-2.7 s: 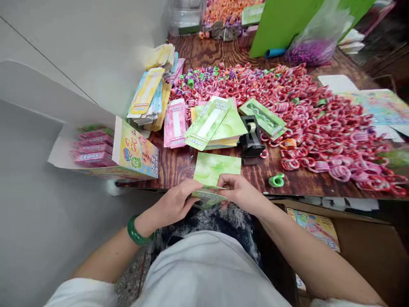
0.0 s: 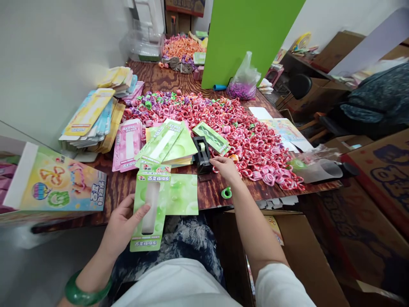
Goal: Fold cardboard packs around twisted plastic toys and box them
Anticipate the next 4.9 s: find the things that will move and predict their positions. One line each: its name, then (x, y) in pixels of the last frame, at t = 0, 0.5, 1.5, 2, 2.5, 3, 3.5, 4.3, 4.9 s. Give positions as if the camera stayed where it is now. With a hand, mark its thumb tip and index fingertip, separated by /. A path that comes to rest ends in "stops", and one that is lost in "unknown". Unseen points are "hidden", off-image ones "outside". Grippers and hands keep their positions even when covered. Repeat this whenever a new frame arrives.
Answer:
green cardboard pack with window: (150, 208) (152, 203) (124, 221) (116, 222) (126, 210) (104, 222) stops
green insert card: (179, 194) (179, 194) (170, 197) (169, 196) (170, 189) (167, 189) (165, 195) (174, 191) (166, 203)
left hand: (150, 205)/(146, 197) (150, 202)/(145, 196) (123, 210)/(121, 206) (117, 210)/(116, 206) (129, 202)/(108, 188) (155, 209)/(157, 209) (164, 204)/(165, 199) (165, 208)/(148, 191) (155, 209)/(159, 195)
right hand: (210, 159)/(210, 163) (228, 174)/(227, 174) (184, 217)/(181, 205) (183, 217)/(180, 206) (183, 207)/(181, 204) (182, 206)/(181, 205) (178, 214)/(178, 208) (191, 206)/(185, 198) (185, 207)/(191, 186)

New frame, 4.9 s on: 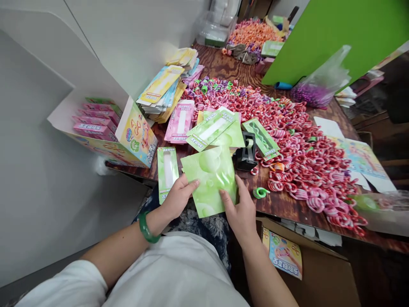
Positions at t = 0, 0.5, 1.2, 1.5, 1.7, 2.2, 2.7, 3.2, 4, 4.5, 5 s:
green cardboard pack with window: (167, 171) (167, 171) (167, 171) (167, 171) (167, 171) (167, 171) (167, 171) (167, 171) (171, 172) (175, 167) (181, 184)
green insert card: (210, 180) (204, 182) (200, 185) (199, 192) (196, 191) (194, 193) (194, 197) (191, 198) (207, 196) (192, 207) (195, 224)
left hand: (204, 180)/(204, 171) (201, 176)/(198, 167) (199, 174)/(203, 176) (199, 175)/(204, 174) (205, 178)/(202, 178) (206, 177)/(203, 188) (212, 183)/(204, 188) (206, 180)/(202, 194) (179, 179)/(165, 157) (179, 165)/(177, 162) (175, 163)/(182, 156)
right hand: (224, 191)/(234, 174) (217, 187)/(211, 182) (204, 196)/(203, 199) (200, 199)/(197, 191) (199, 199)/(195, 190) (187, 208)/(190, 194) (194, 207)/(187, 205) (185, 209)/(184, 211) (205, 214)/(204, 216) (205, 226)/(201, 230) (187, 241)/(191, 234)

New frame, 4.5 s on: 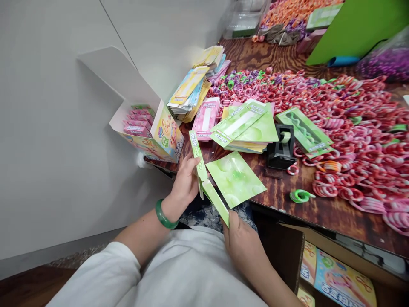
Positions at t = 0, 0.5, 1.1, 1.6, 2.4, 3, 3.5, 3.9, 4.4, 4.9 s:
green cardboard pack with window: (197, 159) (203, 175) (205, 171) (213, 176) (206, 172) (211, 185) (214, 163) (210, 169) stops
green insert card: (215, 201) (217, 216) (213, 180) (214, 175) hidden hidden hidden hidden hidden hidden
red twisted plastic toy: hidden hidden hidden hidden hidden (329, 178) (270, 184) (229, 188) (230, 173) (225, 178)
left hand: (202, 158)/(200, 155) (197, 155)/(205, 150) (185, 147)/(214, 147) (191, 155)/(220, 152) (207, 160)/(205, 155) (211, 173)/(203, 167) (225, 175)/(223, 163) (235, 188)/(230, 191) (213, 161)/(204, 170) (216, 159)/(208, 165)
right hand: (228, 221)/(224, 224) (209, 230)/(213, 225) (217, 208)/(216, 216) (217, 200)/(217, 206) (327, 179)/(320, 182) (325, 185)/(319, 180) (278, 173)/(277, 184) (237, 175)/(239, 184) (260, 174)/(261, 170) (236, 187)/(232, 175)

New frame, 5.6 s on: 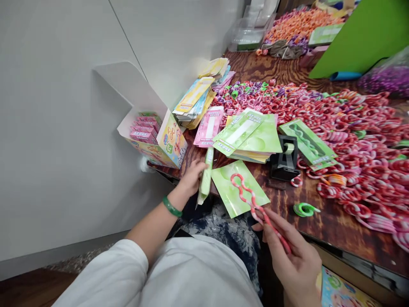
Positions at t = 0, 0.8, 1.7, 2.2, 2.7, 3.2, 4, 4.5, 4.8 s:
green cardboard pack with window: (206, 175) (210, 169) (215, 178) (256, 197) (240, 175) (242, 167) (238, 167) (240, 176) (240, 175)
red twisted plastic toy: (254, 207) (221, 193) (214, 174) (249, 196) (240, 173) (241, 167) hidden hidden hidden
left hand: (211, 166)/(207, 160) (205, 155)/(205, 155) (191, 158)/(228, 172) (208, 176)/(208, 180) (221, 176)/(226, 165) (226, 167)/(230, 169) (223, 166)/(234, 162) (234, 178)/(243, 174) (235, 176)/(240, 178)
right hand: (263, 229)/(265, 209) (226, 208)/(224, 198) (221, 202)/(223, 203) (252, 204)/(256, 186) (254, 186)/(263, 177) (255, 176)/(254, 176) (254, 177)/(250, 167) (249, 182)/(246, 176) (252, 182)/(246, 179)

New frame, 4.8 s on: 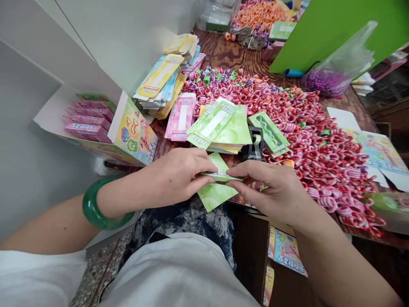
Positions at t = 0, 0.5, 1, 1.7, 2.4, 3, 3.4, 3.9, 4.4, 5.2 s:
green cardboard pack with window: (219, 177) (222, 173) (218, 168) (215, 174) (208, 166) (208, 164) (211, 173) (217, 192) (210, 188) (203, 167)
red twisted plastic toy: hidden hidden hidden hidden hidden hidden hidden hidden (209, 192) (203, 173)
left hand: (214, 178)/(219, 179) (212, 177)/(216, 176) (209, 169)/(214, 174) (205, 178)/(216, 168) (196, 172)/(201, 156) (197, 171)/(205, 158) (192, 180)/(209, 179) (197, 201)/(210, 198) (213, 185)/(209, 173) (209, 171)/(202, 158)
right hand: (231, 183)/(225, 180) (230, 178)/(229, 178) (234, 176)/(223, 174) (232, 176)/(224, 176) (261, 154)/(262, 157) (256, 163)/(260, 170) (248, 192)/(244, 198) (216, 183)/(220, 175) (250, 167)/(256, 157) (263, 164)/(260, 169)

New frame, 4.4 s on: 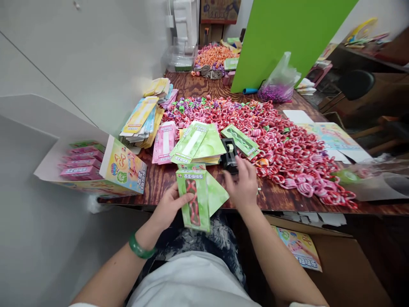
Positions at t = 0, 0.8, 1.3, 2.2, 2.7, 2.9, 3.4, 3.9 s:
green cardboard pack with window: (194, 199) (185, 182) (190, 180) (198, 197) (195, 189) (191, 184) (185, 178) (180, 186)
red twisted plastic toy: (193, 202) (186, 187) (189, 186) (201, 198) hidden hidden hidden hidden
left hand: (194, 195)/(192, 186) (189, 184)/(183, 175) (188, 188)/(186, 178) (190, 189)/(199, 185) (199, 206)/(197, 176) (198, 200)/(193, 173) (197, 195)/(185, 169) (192, 196)/(168, 172)
right hand: (226, 174)/(228, 164) (237, 168)/(238, 173) (228, 182)/(228, 185) (206, 203)/(205, 201) (235, 161)/(238, 164) (238, 161)/(240, 164) (232, 171)/(241, 178) (190, 194)/(199, 202)

